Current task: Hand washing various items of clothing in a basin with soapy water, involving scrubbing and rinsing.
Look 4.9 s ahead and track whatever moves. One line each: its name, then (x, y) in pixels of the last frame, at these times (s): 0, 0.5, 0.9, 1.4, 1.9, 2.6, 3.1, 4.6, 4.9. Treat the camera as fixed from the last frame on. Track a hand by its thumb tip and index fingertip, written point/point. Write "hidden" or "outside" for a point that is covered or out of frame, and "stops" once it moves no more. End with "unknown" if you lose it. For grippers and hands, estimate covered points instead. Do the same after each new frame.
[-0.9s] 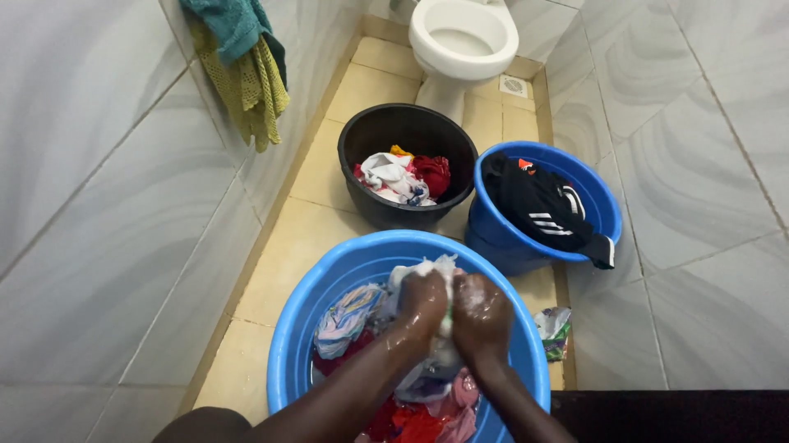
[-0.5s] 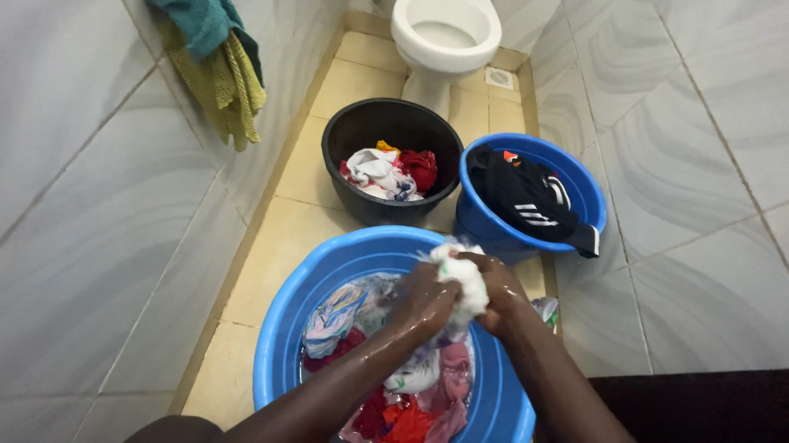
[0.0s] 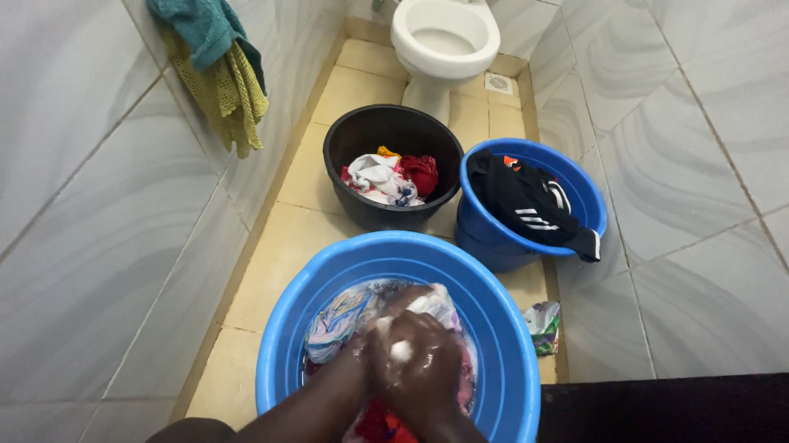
white garment with colorful print: (422, 320) (459, 319) (417, 343) (431, 313) (424, 328) (448, 316) (439, 332) (432, 320) (437, 310)
left hand: (404, 295)/(416, 315) (450, 292)/(451, 291) (415, 277)/(429, 289) (481, 313)/(469, 310) (424, 316)/(416, 311) (420, 257)/(441, 275) (454, 297)/(445, 287) (448, 289)/(448, 291) (425, 285)/(436, 299)
right hand: (383, 327)/(391, 332) (465, 282)/(452, 281) (408, 303)/(417, 314) (460, 291)/(451, 282) (415, 309)/(416, 322) (462, 285)/(455, 290) (459, 271)/(448, 272) (436, 255)/(440, 277) (387, 330)/(401, 352)

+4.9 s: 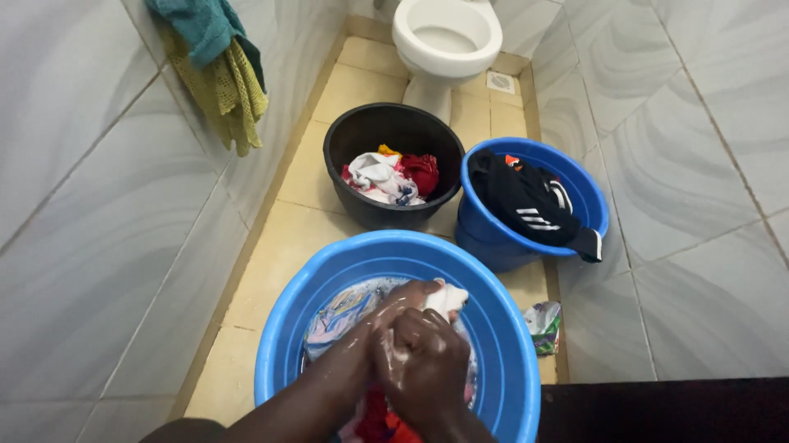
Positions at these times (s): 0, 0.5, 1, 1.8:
white garment with colorful print: (439, 310) (452, 320) (419, 331) (423, 343)
left hand: (427, 285)/(437, 299) (447, 284)/(446, 299) (409, 275)/(421, 295) (419, 264)/(423, 285)
right hand: (388, 329)/(402, 352) (459, 285)/(452, 290) (420, 311)/(424, 324) (442, 297)/(432, 291)

